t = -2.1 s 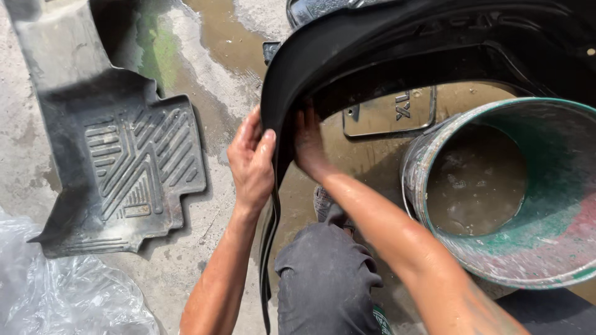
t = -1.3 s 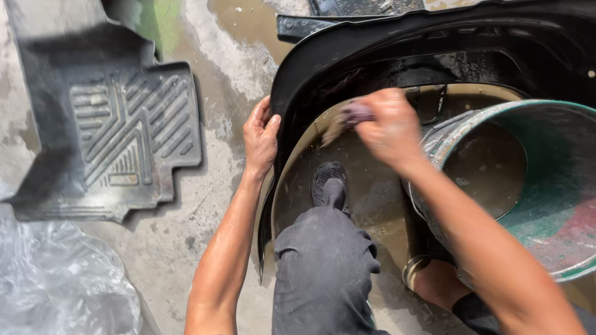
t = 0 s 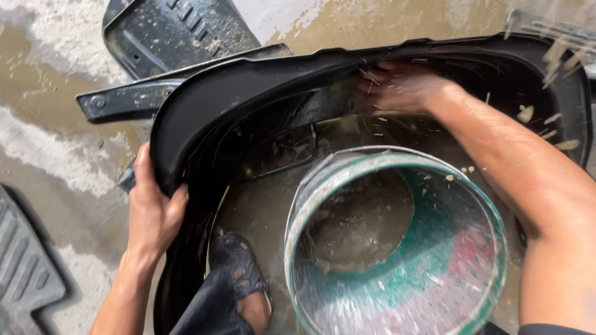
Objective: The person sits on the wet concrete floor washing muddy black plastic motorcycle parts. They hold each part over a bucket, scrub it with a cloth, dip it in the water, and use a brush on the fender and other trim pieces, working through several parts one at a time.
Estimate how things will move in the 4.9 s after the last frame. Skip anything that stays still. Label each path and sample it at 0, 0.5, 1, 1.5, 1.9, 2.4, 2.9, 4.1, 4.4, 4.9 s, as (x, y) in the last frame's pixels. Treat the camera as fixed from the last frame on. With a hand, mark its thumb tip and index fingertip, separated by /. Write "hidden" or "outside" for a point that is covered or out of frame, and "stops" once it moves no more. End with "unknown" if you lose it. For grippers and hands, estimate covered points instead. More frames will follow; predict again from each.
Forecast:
black plastic fender liner: (345, 86) (344, 89) (364, 89) (363, 87) (353, 82) (326, 85) (363, 83) (386, 85) (378, 88) (361, 117)
pink-purple cloth: (367, 86) (368, 101) (382, 98) (396, 94) (408, 91) (258, 150) (289, 119) (533, 209) (494, 162) (512, 206)
left hand: (182, 179)/(149, 131) (186, 189)/(151, 145) (183, 185)/(153, 142) (191, 191)/(160, 150) (185, 186)/(155, 137) (189, 185)/(161, 135) (187, 190)/(161, 140) (159, 196)/(129, 158) (173, 188)/(132, 144) (183, 268)/(147, 230)
right hand: (390, 105)/(361, 93) (395, 107)/(392, 102) (469, 115)/(466, 103) (520, 182)/(513, 165) (439, 125)/(413, 99) (302, 133)/(264, 140) (342, 127)/(303, 128) (525, 215)/(540, 208) (513, 159)/(516, 152) (523, 238)/(497, 226)

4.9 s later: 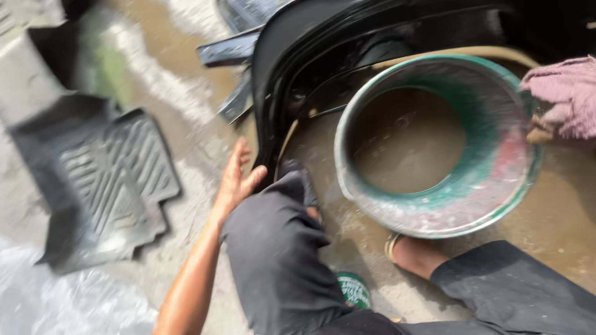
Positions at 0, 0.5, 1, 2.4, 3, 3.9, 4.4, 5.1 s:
black plastic fender liner: (419, 26) (404, 23) (378, 27) (371, 26) (403, 18) (321, 72) (288, 64) (269, 14)
pink-purple cloth: (563, 96) (434, 123) (376, 135) (225, 98) (238, 56) (412, 136) (395, 124) (278, 19)
left hand: (264, 172)/(241, 141) (257, 217)/(254, 204) (161, 151)/(159, 104) (122, 56)/(136, 33) (181, 172)/(101, 57) (93, 93)/(112, 116) (100, 90)/(104, 99) (101, 122)/(89, 111)
right hand: (573, 126)/(547, 119) (390, 134)/(396, 118) (376, 135)/(383, 132) (238, 128)/(228, 97) (214, 99)/(227, 50) (418, 127)/(403, 104) (402, 113)/(389, 107) (273, 37)/(270, 8)

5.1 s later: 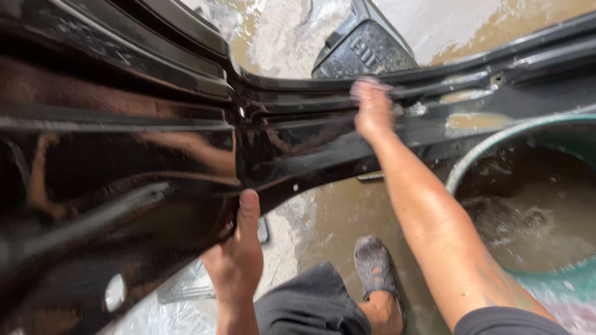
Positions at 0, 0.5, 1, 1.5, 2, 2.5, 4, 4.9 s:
black plastic fender liner: (391, 116) (400, 129) (458, 87) (373, 65) (300, 135) (263, 128) hidden (583, 41)
pink-purple cloth: (369, 90) (310, 142) (365, 84) (366, 91) (368, 121) hidden (499, 44) (568, 189)
left hand: (249, 196)/(240, 185) (244, 173)/(236, 169) (318, 178)/(247, 113) (374, 109)/(280, 80) (283, 115)/(211, 92) (259, 133)/(176, 110) (417, 128)/(421, 98) (430, 124)/(450, 125)
right hand: (364, 105)/(361, 82) (320, 169)/(316, 146) (367, 120)/(364, 88) (323, 66)/(329, 32) (353, 191)/(353, 91) (518, 178)/(535, 166) outside (590, 184)/(580, 162)

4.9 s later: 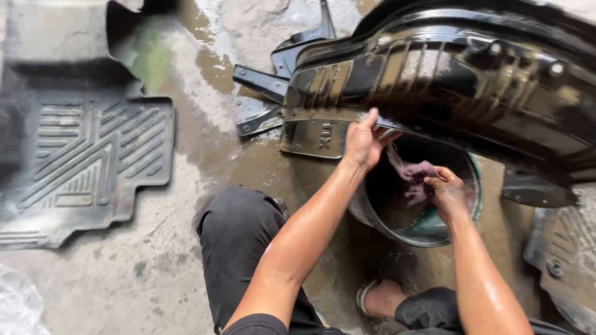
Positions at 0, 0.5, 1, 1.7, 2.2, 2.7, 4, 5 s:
black plastic fender liner: (456, 79) (468, 100) (435, 115) (419, 102) (446, 93) (466, 82) (468, 82) (478, 103)
pink-purple cloth: (414, 177) hidden hidden hidden hidden (492, 117) outside (537, 157)
left hand: (375, 102)/(385, 107) (365, 120)/(388, 128) (394, 165)/(397, 163) (411, 159)/(413, 171) (411, 136)/(417, 139) (415, 122)/(426, 120) (412, 124)/(419, 119) (417, 119)/(428, 119)
right hand: (425, 174)/(423, 163) (374, 201)/(380, 189) (382, 189)/(387, 177) (380, 210)/(377, 196) (358, 181)/(356, 164) (492, 130)/(504, 111) outside (524, 174)/(526, 158)

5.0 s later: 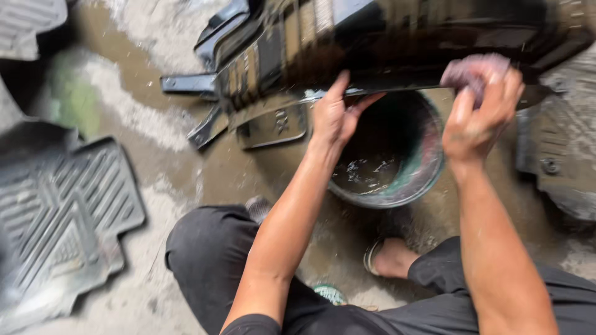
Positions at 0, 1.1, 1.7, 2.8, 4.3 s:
black plastic fender liner: (400, 33) (336, 43) (364, 38) (362, 8) (368, 12)
white scrub brush: hidden hidden (386, 137) outside (459, 17)
left hand: (345, 74)/(358, 68) (332, 79)/(360, 78) (312, 72)/(349, 76) (337, 58)/(347, 52) (347, 54)/(357, 48)
right hand: (465, 96)/(462, 78) (351, 157)/(351, 154) (402, 159)/(398, 149) (432, 53)/(423, 9) (449, 69)/(462, 30)

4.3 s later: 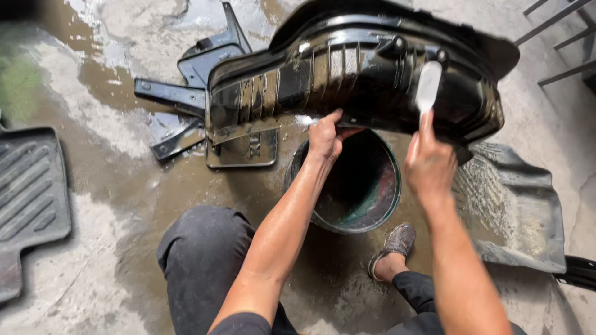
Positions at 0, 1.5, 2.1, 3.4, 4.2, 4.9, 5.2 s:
black plastic fender liner: (363, 74) (369, 64) (378, 64) (362, 73) (379, 79) stops
white scrub brush: (427, 95) (416, 116) (410, 99) (435, 57) (487, 111) (494, 101) (486, 110)
left hand: (341, 101)/(349, 99) (340, 90)/(350, 90) (333, 87)/(337, 87) (307, 101)/(311, 100) (350, 119)/(351, 114) (344, 116)/(349, 112) (343, 114)/(347, 108)
right hand: (417, 130)/(428, 105) (425, 154)/(425, 127) (432, 130)/(433, 111) (452, 82)/(449, 73) (479, 142)/(485, 126) (492, 123)/(496, 113) (471, 137)/(489, 121)

